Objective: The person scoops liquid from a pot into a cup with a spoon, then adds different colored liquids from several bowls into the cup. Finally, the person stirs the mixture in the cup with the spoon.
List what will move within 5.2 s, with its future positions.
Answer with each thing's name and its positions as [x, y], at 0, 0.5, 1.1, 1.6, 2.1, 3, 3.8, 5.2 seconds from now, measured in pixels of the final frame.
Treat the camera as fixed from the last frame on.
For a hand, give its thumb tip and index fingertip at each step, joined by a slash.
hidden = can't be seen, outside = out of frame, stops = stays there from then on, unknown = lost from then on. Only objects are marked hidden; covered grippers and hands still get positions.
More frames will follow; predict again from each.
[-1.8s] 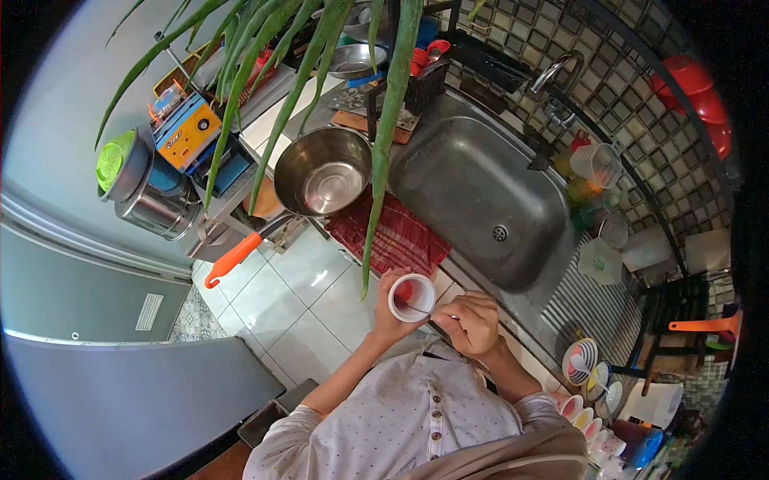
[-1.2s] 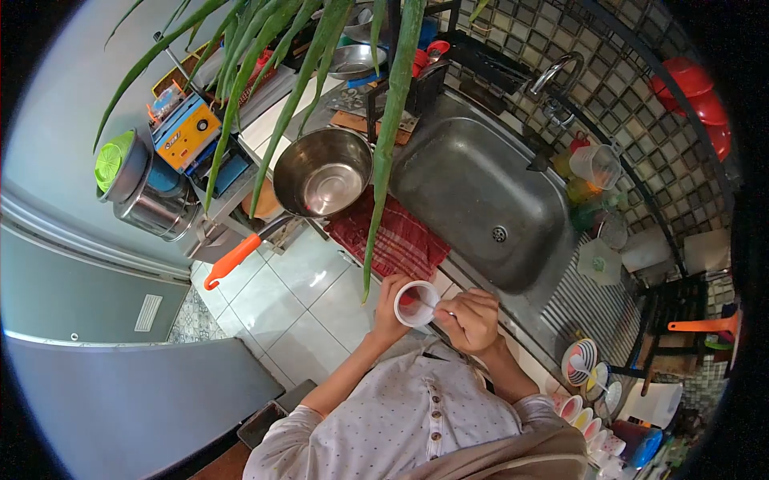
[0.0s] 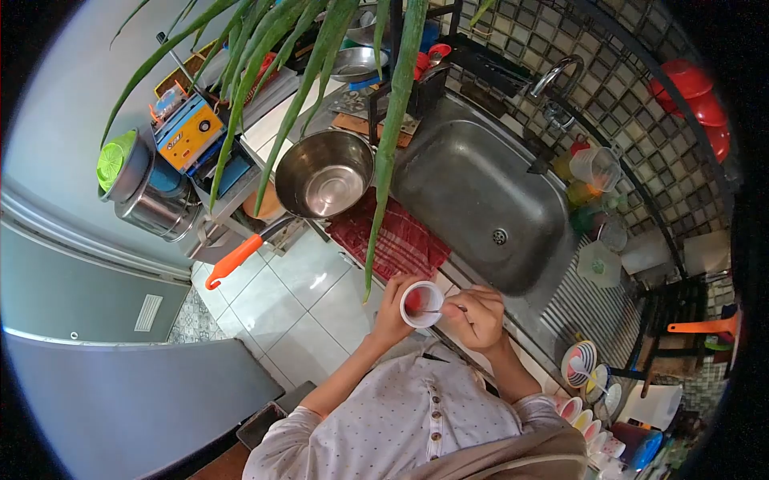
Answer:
small white plastic cup: [422, 305] [417, 301] [418, 295] [414, 302] [422, 299] [417, 298] [415, 295] [411, 292]
left hand: [427, 307]/[417, 278] [427, 314]/[414, 280] [427, 305]/[411, 274] [424, 309]/[402, 275] [432, 317]/[407, 267] [434, 316]/[398, 262] [431, 308]/[401, 261] [427, 309]/[413, 280]
right hand: [444, 304]/[449, 303] [441, 305]/[445, 304] [442, 299]/[445, 298] [441, 303]/[444, 303] [443, 301]/[445, 301] [443, 297]/[445, 296] [444, 295]/[447, 297] [477, 318]/[471, 309]

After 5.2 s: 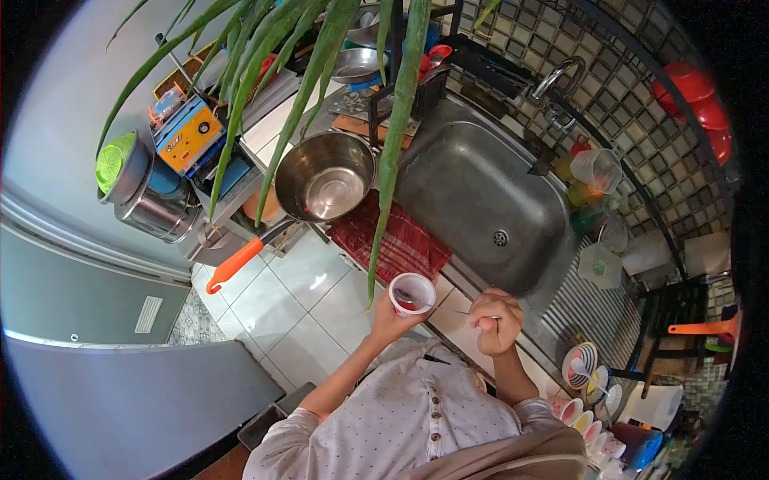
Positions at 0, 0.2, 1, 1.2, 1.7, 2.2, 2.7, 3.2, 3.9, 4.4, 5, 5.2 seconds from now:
small white plastic cup: [412, 295] [413, 296] [414, 299] [414, 299] [421, 301] [426, 300] [442, 308] [453, 312] [469, 307] stops
long metal spoon: [442, 308] [445, 311] [447, 316] [448, 315] [444, 311] [446, 305] [460, 306] [472, 317] [489, 311] [502, 306] stops
left hand: [428, 313]/[414, 284] [429, 312]/[414, 281] [423, 307]/[412, 278] [423, 306]/[414, 278] [428, 312]/[418, 279] [433, 311]/[423, 279] [443, 318]/[438, 285] [451, 323]/[450, 290] [471, 318]/[467, 286] [478, 317]/[474, 283] stops
right hand: [479, 324]/[473, 313] [479, 330]/[475, 317] [484, 344]/[478, 326] [483, 344]/[478, 326] [451, 312]/[456, 312] [457, 309]/[460, 309] [474, 306]/[476, 306] [489, 312]/[489, 315] [506, 309]/[504, 312] [518, 301]/[513, 308] stops

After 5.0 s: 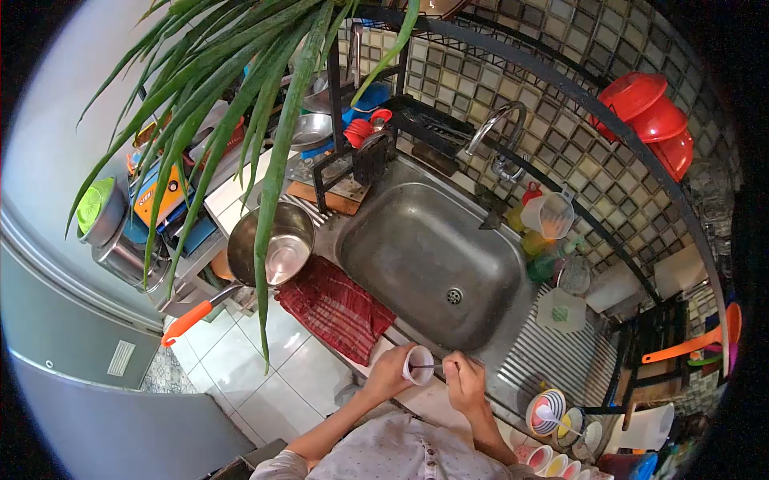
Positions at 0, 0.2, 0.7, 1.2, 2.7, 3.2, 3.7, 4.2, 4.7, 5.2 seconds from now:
small white plastic cup: [418, 365] [417, 365] [418, 366] [417, 365] [420, 363] [409, 369] [404, 359] [421, 357] [408, 353] [405, 360]
long metal spoon: [433, 366] [432, 369] [434, 372] [434, 371] [435, 369] [424, 374] [415, 358] [435, 356] [423, 356] [414, 355]
right hand: [447, 362]/[447, 367] [448, 365]/[448, 369] [451, 371]/[450, 375] [450, 369]/[448, 373] [453, 365]/[451, 369] [434, 370]/[436, 372] [431, 353]/[432, 356] [452, 350]/[450, 355] [447, 347]/[443, 358] [432, 339]/[431, 347]

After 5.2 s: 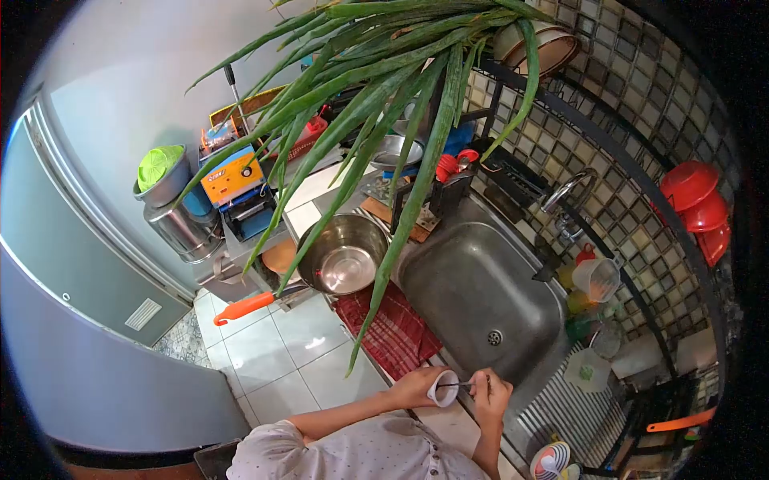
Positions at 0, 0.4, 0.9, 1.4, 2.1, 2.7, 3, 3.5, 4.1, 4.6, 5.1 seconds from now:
long metal spoon: [458, 384] [458, 387] [457, 393] [464, 398] [466, 395] [467, 398] [470, 395] [469, 397] [472, 394] [474, 395] [478, 400]
right hand: [478, 373]/[474, 380] [476, 372]/[473, 383] [484, 385]/[476, 398] [494, 390]/[483, 403] [491, 394]/[482, 403] [494, 395]/[484, 405] [495, 395]/[484, 404] [497, 397]/[486, 407] [499, 397]/[487, 407] [503, 395]/[490, 405] [505, 399]/[492, 409]

